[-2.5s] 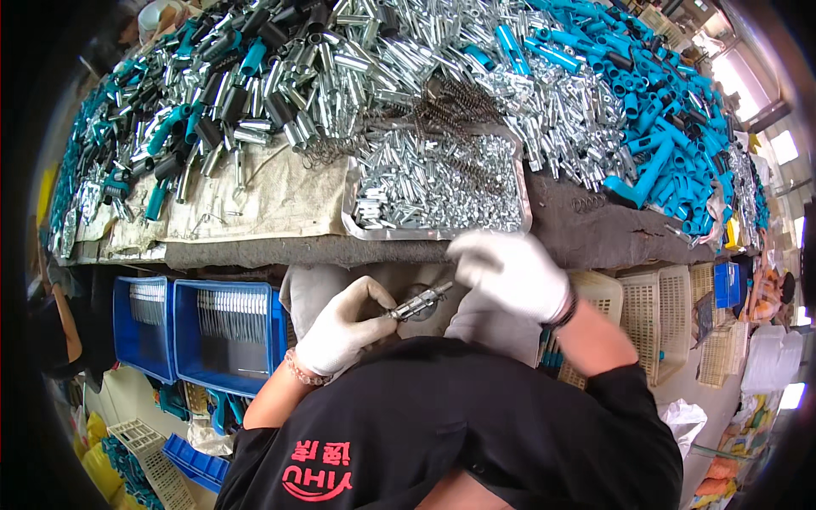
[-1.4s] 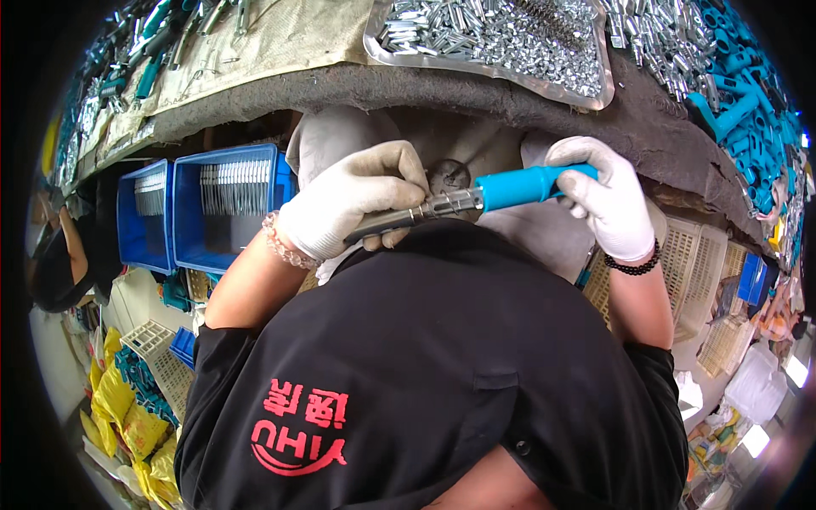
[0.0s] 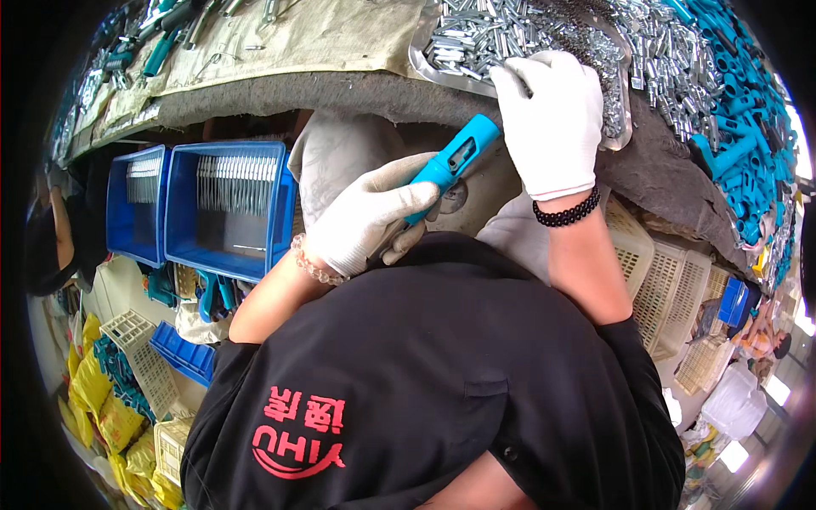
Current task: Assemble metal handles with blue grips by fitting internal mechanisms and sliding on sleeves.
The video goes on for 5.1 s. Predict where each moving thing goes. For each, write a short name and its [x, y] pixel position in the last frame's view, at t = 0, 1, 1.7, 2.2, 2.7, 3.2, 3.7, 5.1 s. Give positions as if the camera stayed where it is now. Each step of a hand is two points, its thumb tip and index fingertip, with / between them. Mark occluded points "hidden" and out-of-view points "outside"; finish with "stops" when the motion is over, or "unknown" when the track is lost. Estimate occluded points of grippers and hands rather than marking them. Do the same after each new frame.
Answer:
metal tube mechanism: [389, 238] [391, 249] [417, 232] [454, 207] [462, 216] [436, 222] [410, 229] [317, 202]
blue slotted plastic sleeve: [451, 163] [449, 189] [487, 146] [507, 105] [520, 124] [503, 149] [436, 120] [281, 103]
left hand: [436, 185]/[452, 170] [439, 210]/[456, 187] [467, 176]/[475, 144] [507, 131]/[503, 105] [510, 155]/[509, 110] [485, 183]/[479, 141] [411, 99]/[453, 143] [249, 101]/[311, 94]
right hand: [502, 75]/[515, 67] [469, 202]/[476, 187] [578, 110]/[577, 92] [586, 98]/[583, 84] [529, 153]/[543, 133] [492, 183]/[481, 162] [544, 78]/[538, 68] outside

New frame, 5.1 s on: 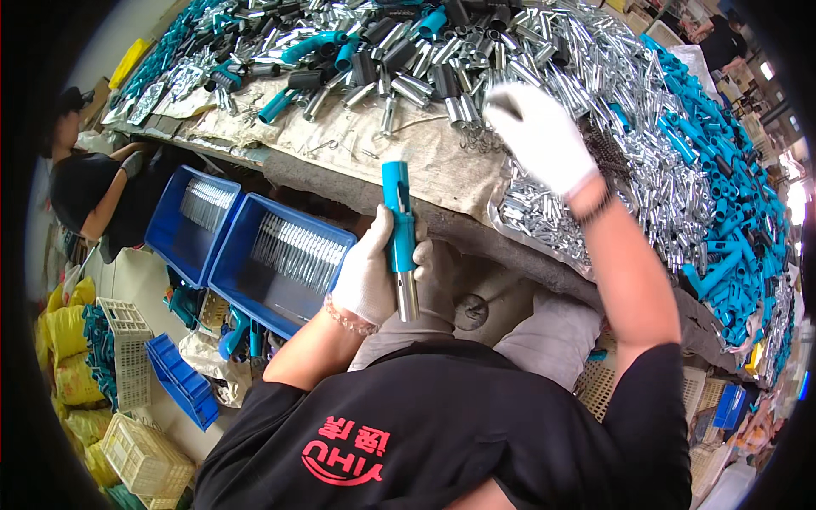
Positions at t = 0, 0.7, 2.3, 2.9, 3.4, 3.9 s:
metal tube mechanism: [407, 296] [414, 315] hidden hidden hidden hidden
blue slotted plastic sleeve: [399, 214] [454, 254] [522, 278] [546, 316] [520, 262] [548, 261]
black ribbed grip sleeve: hidden [560, 205] [527, 277] [549, 317] [514, 270] [543, 270]
coil spring: hidden hidden hidden [591, 320] [527, 256] [553, 252]
left hand: [377, 202]/[420, 215] [447, 262]/[455, 261] [527, 294]/[524, 281] [543, 342]/[549, 301] [529, 290]/[508, 268] [560, 287]/[538, 261]
right hand: [492, 116]/[495, 105] [587, 208]/[580, 152] [633, 228]/[635, 220] [601, 320]/[605, 318] [764, 281]/[765, 279] [768, 257]/[771, 251]

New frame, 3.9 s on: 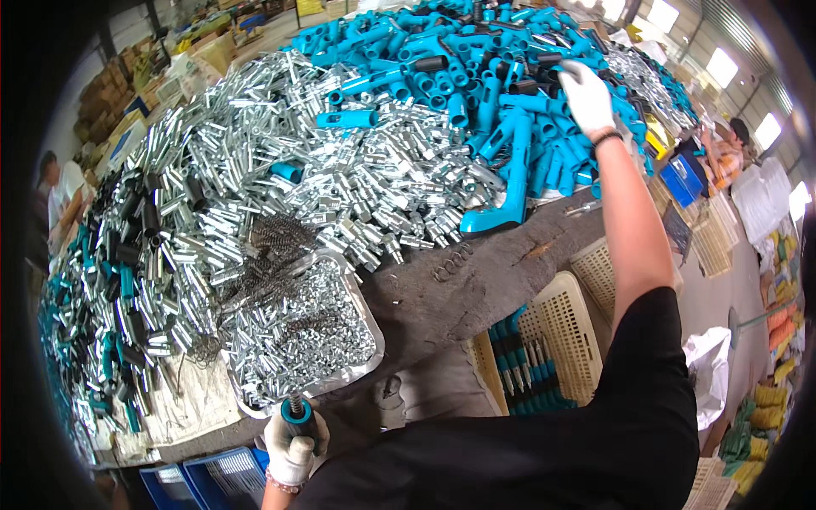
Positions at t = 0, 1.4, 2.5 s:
blue slotted plastic sleeve: [297, 414] [321, 490] [320, 456]
black ribbed grip sleeve: [300, 425] [323, 466] [330, 442]
blue pistol-grip handle: hidden [321, 443] [393, 427]
left hand: [303, 444]/[308, 402] [324, 483]/[339, 465] [349, 462]/[328, 428]
right hand: [565, 74]/[564, 65] [343, 457]/[291, 431] [377, 411]/[349, 389]

